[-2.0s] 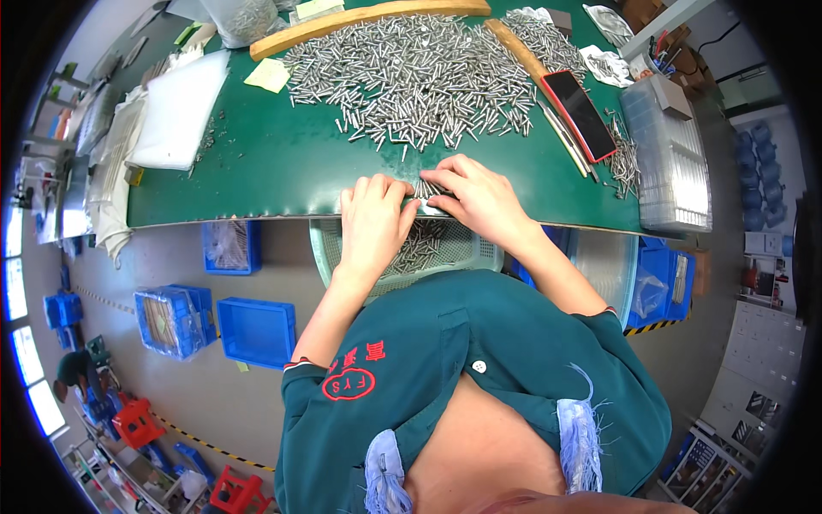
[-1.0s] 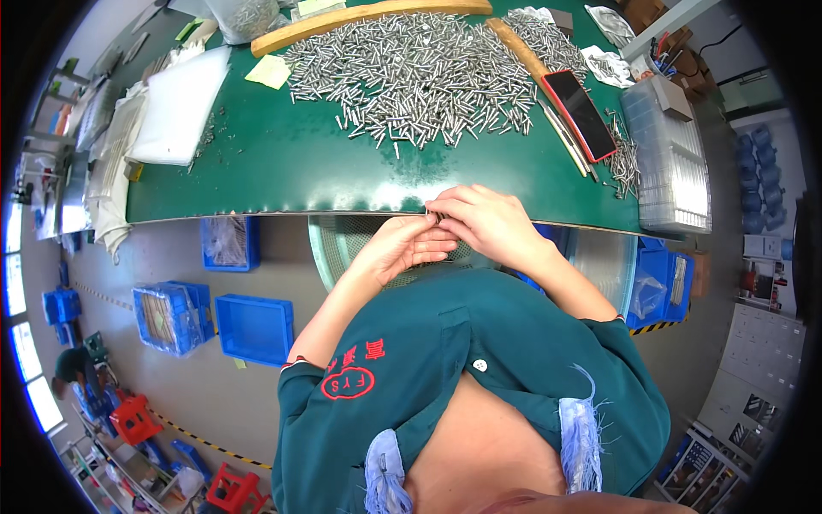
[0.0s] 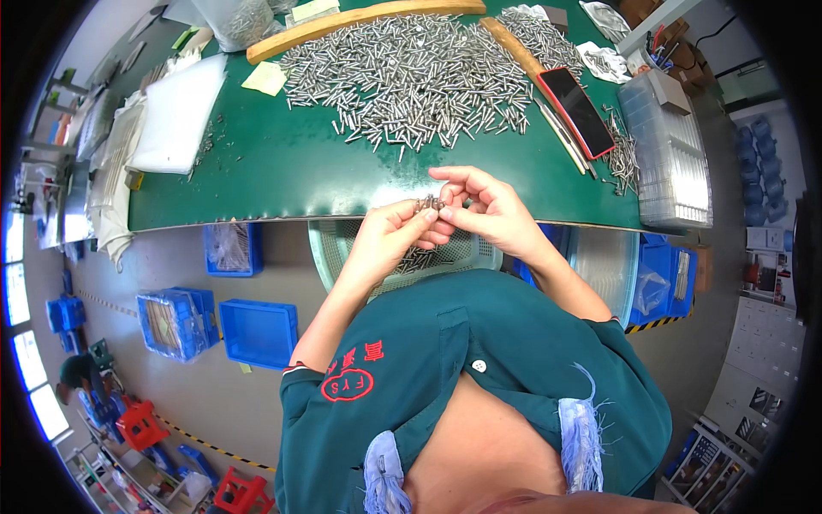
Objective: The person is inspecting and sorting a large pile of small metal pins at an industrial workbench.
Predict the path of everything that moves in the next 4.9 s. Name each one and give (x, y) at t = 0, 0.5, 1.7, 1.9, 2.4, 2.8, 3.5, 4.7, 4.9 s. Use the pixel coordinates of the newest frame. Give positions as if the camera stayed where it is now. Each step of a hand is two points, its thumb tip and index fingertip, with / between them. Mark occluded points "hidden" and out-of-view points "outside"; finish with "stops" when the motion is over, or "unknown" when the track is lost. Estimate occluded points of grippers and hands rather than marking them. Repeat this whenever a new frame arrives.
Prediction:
bunch of small metal pins: (430, 203) (429, 204) (419, 176) (420, 175) (412, 165) (414, 175) (412, 205) (404, 212) (413, 201)
left hand: (430, 210)/(443, 215) (430, 211)/(442, 220) (419, 180)/(430, 173) (421, 178)/(432, 172) (408, 168)/(421, 168) (412, 177)/(422, 178) (412, 212)/(419, 213) (370, 170)/(401, 166) (392, 174)/(407, 164)
right hand: (445, 210)/(430, 175) (446, 211)/(430, 175) (435, 183)/(428, 141) (435, 179)/(426, 141) (538, 43)/(543, 27) (441, 164)/(429, 153) (425, 209)/(413, 198) (416, 211)/(405, 197) (422, 206)/(421, 193)

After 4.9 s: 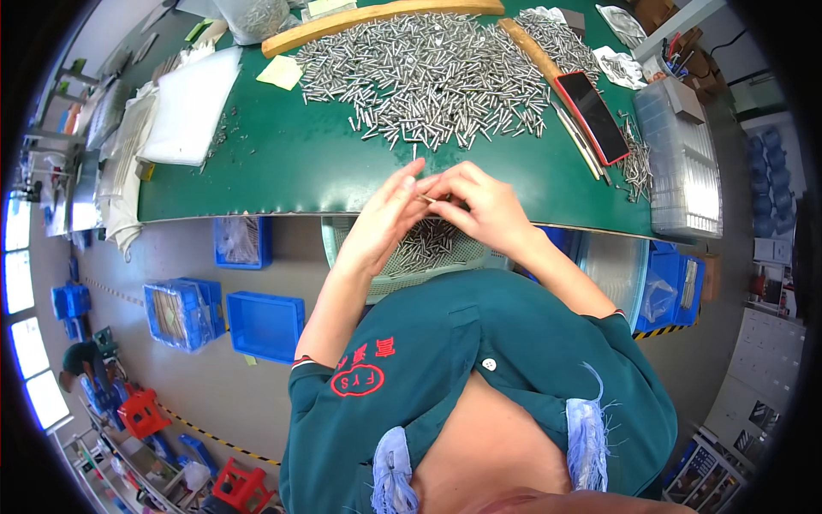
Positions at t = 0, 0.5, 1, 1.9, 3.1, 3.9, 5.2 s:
bunch of small metal pins: hidden (416, 162) (428, 185) (429, 183) (423, 176) (424, 188) (418, 191)
left hand: (407, 173)/(422, 163) (416, 170)/(406, 161) (420, 198)/(413, 185) (405, 174)/(398, 164) (401, 185)/(405, 173) (411, 194)/(411, 181) (408, 195)/(406, 184)
right hand: (436, 206)/(435, 193) (458, 186)/(469, 180) (442, 188)/(455, 181) (435, 200)/(442, 185) (431, 183)/(430, 171) (433, 194)/(434, 181) (422, 200)/(418, 178)

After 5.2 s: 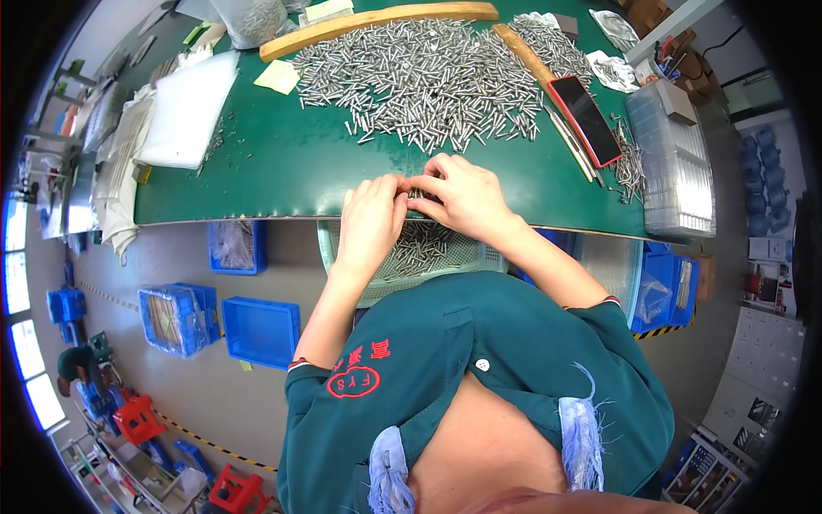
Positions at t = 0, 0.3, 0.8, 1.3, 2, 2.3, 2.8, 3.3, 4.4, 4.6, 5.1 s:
bunch of small metal pins: (415, 194) (426, 199) (437, 219) (438, 222) (434, 221) (432, 218) (434, 216) (427, 220) (392, 205) (399, 211) (418, 223)
left hand: (405, 198)/(403, 188) (421, 227)/(433, 222) (444, 220)/(461, 229) (446, 224)/(458, 231) (441, 225)/(448, 233) (438, 224)/(443, 232) (433, 217)/(444, 227) (434, 219)/(443, 227) (405, 205)/(420, 216) (412, 214)/(428, 228) (431, 228)/(441, 245)
right hand: (418, 203)/(415, 181) (431, 204)/(428, 192) (459, 231)/(439, 204) (459, 226)/(443, 187) (456, 218)/(438, 180) (455, 217)/(438, 185) (451, 202)/(437, 189) (447, 212)/(433, 189) (450, 221)/(438, 220) (447, 223)/(434, 219) (434, 217)/(417, 212)

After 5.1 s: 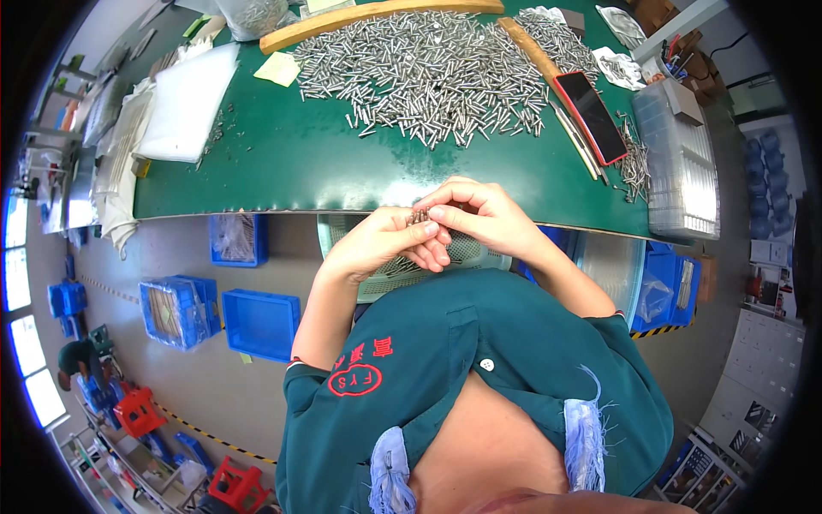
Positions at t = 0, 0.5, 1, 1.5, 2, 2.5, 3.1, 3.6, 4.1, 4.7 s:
bunch of small metal pins: (419, 218) (443, 206) hidden hidden hidden hidden hidden hidden hidden hidden
bunch of small metal pins: hidden hidden hidden (426, 141) (429, 165) (432, 168) (435, 169) (435, 171) (449, 178) (432, 179)
left hand: (433, 223)/(442, 241) (422, 235)/(432, 236) (349, 161)/(352, 147) (413, 152)/(421, 134) (417, 167)/(422, 154) (409, 143)/(407, 133) (344, 156)/(356, 130) (422, 156)/(414, 149) (407, 156)/(404, 148) (427, 137)/(411, 125)
right hand: (435, 212)/(419, 207) (444, 190)/(430, 198) (464, 179)/(459, 179) (445, 162)/(439, 142) (451, 169)/(447, 153) (453, 177)/(455, 165) (457, 181)/(469, 176) (442, 184)/(449, 172) (456, 183)/(454, 173) (433, 190)/(429, 176)

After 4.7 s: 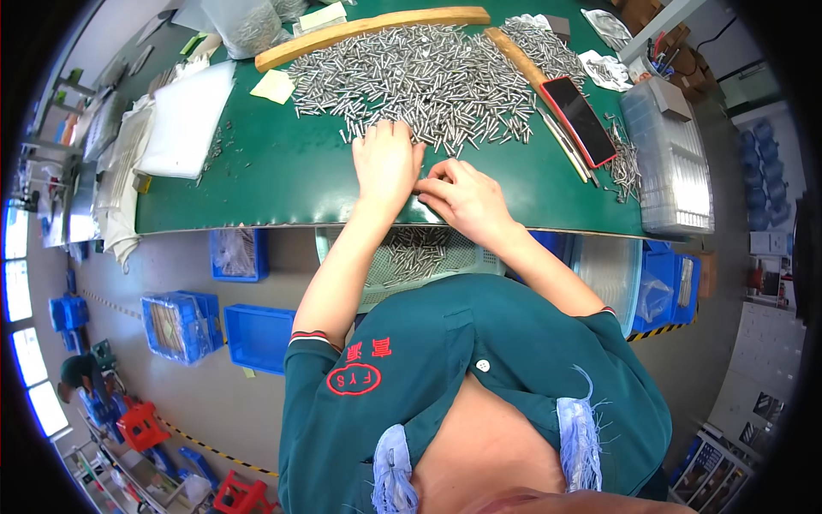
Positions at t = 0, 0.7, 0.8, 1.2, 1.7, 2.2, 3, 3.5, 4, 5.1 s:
bunch of small metal pins: (425, 190) (424, 194) (423, 194) (423, 195) (433, 198) (429, 200) (434, 217) (437, 227) (436, 230) (447, 219)
left hand: (419, 150)/(403, 138) (396, 193)/(389, 174) (398, 194)/(390, 178) (411, 212)/(406, 199) (425, 211)/(420, 192) (415, 213)/(413, 199) (438, 228)/(453, 233) (443, 231)/(455, 237) (443, 237)/(449, 250) (434, 243)/(443, 243)
right hand: (426, 200)/(422, 187) (427, 204)/(430, 191) (427, 204)/(429, 191) (425, 210)/(428, 184) (444, 208)/(437, 183) (430, 214)/(427, 188) (447, 245)/(437, 225) (455, 227)/(438, 199) (454, 235)/(434, 195) (446, 205)/(430, 209)

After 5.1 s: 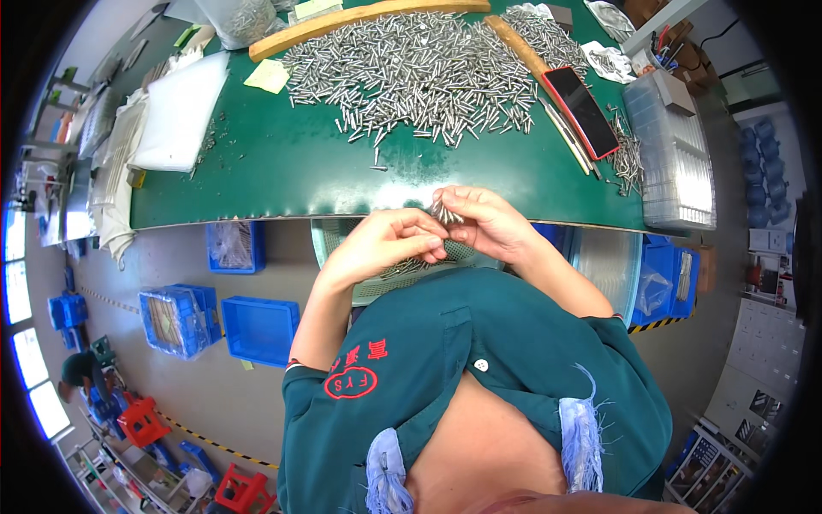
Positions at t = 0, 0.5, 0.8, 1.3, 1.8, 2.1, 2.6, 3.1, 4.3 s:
bunch of small metal pins: hidden hidden hidden hidden hidden (395, 157) (408, 180) (404, 178) (403, 175)
left hand: (431, 236)/(441, 235) (397, 180)/(414, 155) (393, 162)/(397, 142) (239, 158)/(216, 144) (385, 145)/(372, 137) (394, 164)/(383, 149) (394, 179)/(395, 171) (361, 151)/(355, 151) (383, 180)/(381, 168)
right hand: (444, 196)/(427, 200) (433, 238)/(425, 229) (436, 236)/(428, 228) (435, 222)/(429, 215) (433, 221)/(427, 213) (439, 190)/(433, 168) (419, 186)/(413, 169) (413, 197)/(414, 179) (413, 191)/(407, 166)

